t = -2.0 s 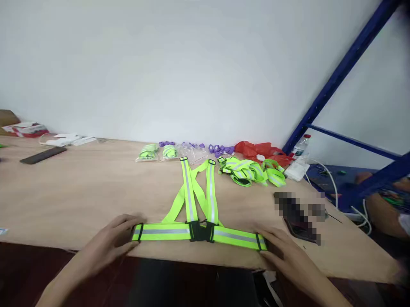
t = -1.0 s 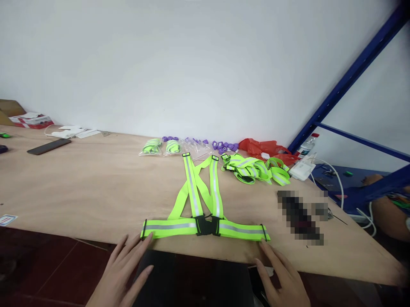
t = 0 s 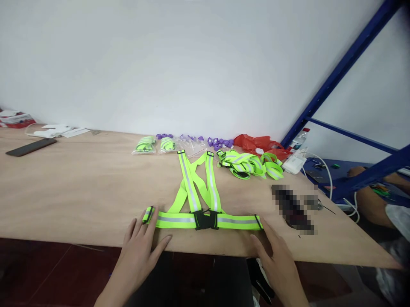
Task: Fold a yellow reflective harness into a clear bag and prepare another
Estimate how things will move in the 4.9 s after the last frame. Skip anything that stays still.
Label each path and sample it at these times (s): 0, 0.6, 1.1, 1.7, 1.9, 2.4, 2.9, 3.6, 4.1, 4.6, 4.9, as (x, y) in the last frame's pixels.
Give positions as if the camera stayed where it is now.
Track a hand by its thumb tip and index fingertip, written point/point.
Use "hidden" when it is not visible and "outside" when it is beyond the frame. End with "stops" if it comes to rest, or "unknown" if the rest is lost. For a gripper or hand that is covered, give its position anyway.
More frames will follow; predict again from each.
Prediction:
yellow reflective harness with black buckle: (201, 200) (200, 200) (201, 199) (201, 198) (203, 198) (204, 197) (204, 197) (204, 193) stops
left hand: (166, 233)/(158, 205) (166, 232)/(152, 205) (164, 234)/(155, 205) (164, 234)/(161, 206) (166, 235)/(163, 207) (168, 235)/(166, 207) (169, 233)/(168, 206) (171, 227)/(172, 203) (173, 223)/(169, 198) (171, 219)/(166, 195) (174, 219)/(171, 196)
right hand: (255, 233)/(258, 217) (259, 245)/(260, 228) (251, 239)/(252, 225) (247, 234)/(252, 222) (247, 228)/(251, 216) (249, 228)/(248, 215) (244, 218)/(236, 205) (237, 212)/(240, 195) (238, 211)/(237, 194) (245, 217)/(246, 201) (239, 217)/(238, 202)

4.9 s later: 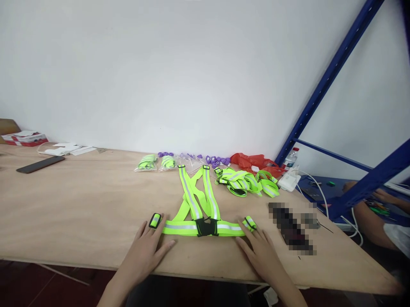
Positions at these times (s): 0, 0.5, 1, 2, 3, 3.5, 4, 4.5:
left hand: (171, 239)/(169, 214) (164, 233)/(164, 211) (166, 238)/(168, 214) (166, 239)/(167, 215) (165, 237)/(164, 211) (167, 234)/(166, 210) (170, 212)/(165, 198) (190, 202)/(194, 194)
right hand: (238, 237)/(236, 221) (247, 236)/(238, 222) (240, 237)/(240, 219) (243, 235)/(241, 220) (244, 231)/(243, 216) (242, 232)/(242, 216) (242, 233)/(245, 215) (239, 236)/(240, 220)

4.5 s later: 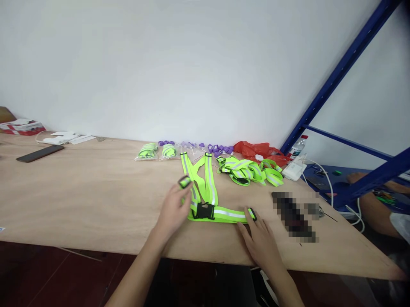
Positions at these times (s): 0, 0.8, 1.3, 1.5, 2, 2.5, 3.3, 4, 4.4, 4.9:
left hand: (192, 192)/(196, 183) (211, 212)/(221, 205) (207, 220)/(217, 219) (204, 217)/(214, 217) (183, 212)/(187, 200) (193, 215)/(186, 200) (191, 207)/(191, 191) (186, 213)/(192, 191) (183, 219)/(190, 200) (182, 217)/(188, 213)
right hand: (241, 224)/(242, 209) (247, 220)/(251, 202) (212, 210)/(206, 204) (210, 210)/(205, 204) (210, 201)/(208, 194) (205, 198)/(204, 190) (153, 202)/(143, 190) (217, 212)/(216, 203) (219, 222)/(220, 216) (215, 219)/(218, 217)

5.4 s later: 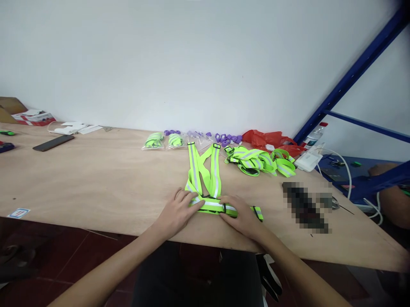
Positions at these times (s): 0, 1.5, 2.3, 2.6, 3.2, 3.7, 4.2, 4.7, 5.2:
left hand: (192, 206)/(202, 202) (225, 229)/(226, 209) (226, 230)/(227, 210) (227, 229)/(231, 213) (231, 227)/(230, 210) (228, 232)/(221, 217) (226, 234)/(223, 217) (223, 243)/(225, 221) (216, 237)/(219, 217)
right hand: (224, 212)/(219, 204) (255, 222)/(247, 201) (260, 211)/(256, 199) (254, 206)/(250, 194) (223, 201)/(222, 186) (190, 208)/(186, 196) (190, 210)/(187, 201) (190, 211)/(188, 203) (189, 208)/(186, 199)

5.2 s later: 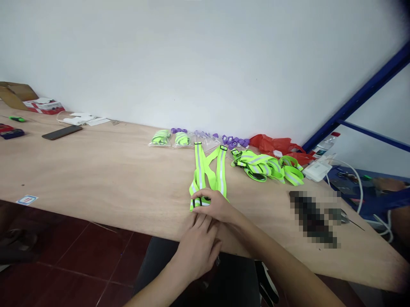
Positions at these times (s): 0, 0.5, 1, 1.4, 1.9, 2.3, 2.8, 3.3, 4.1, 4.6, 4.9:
yellow reflective harness with black buckle: (209, 178) (209, 178) (209, 178) (210, 180) (209, 183) (210, 182) (212, 187) (217, 195) (215, 198) (217, 201) (218, 201)
left hand: (220, 240)/(224, 220) (210, 237)/(214, 245) (194, 209)/(202, 207) (191, 212)/(201, 211) (195, 210)/(198, 208) (195, 210)/(198, 210) (199, 218)/(202, 218) (204, 234)/(208, 231) (229, 260)/(232, 228) (229, 256)/(231, 229) (228, 249)/(231, 230)
right hand: (194, 209)/(191, 199) (191, 212)/(192, 202) (192, 209)/(191, 197) (191, 211)/(189, 197) (231, 214)/(225, 206) (226, 216)/(219, 212) (229, 223)/(220, 220) (234, 238)/(224, 234) (237, 243)/(228, 241) (229, 161)/(227, 154) (227, 159)/(225, 156)

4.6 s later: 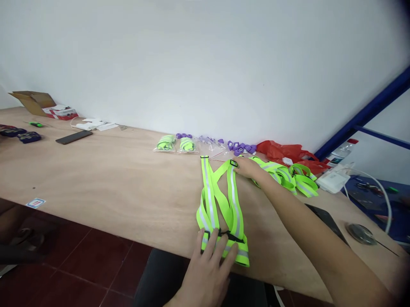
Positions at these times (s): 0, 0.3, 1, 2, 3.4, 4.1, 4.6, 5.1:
left hand: (235, 276)/(238, 244) (234, 269)/(237, 246) (235, 270)/(237, 247) (235, 267)/(237, 246) (231, 271)/(240, 246) stops
right hand: (236, 169)/(233, 162) (233, 166)/(231, 163) (236, 165)/(233, 163) (221, 175)/(220, 175) (206, 197)/(215, 199) (206, 189)/(207, 189) (207, 191)/(215, 194) (207, 191)/(218, 197)

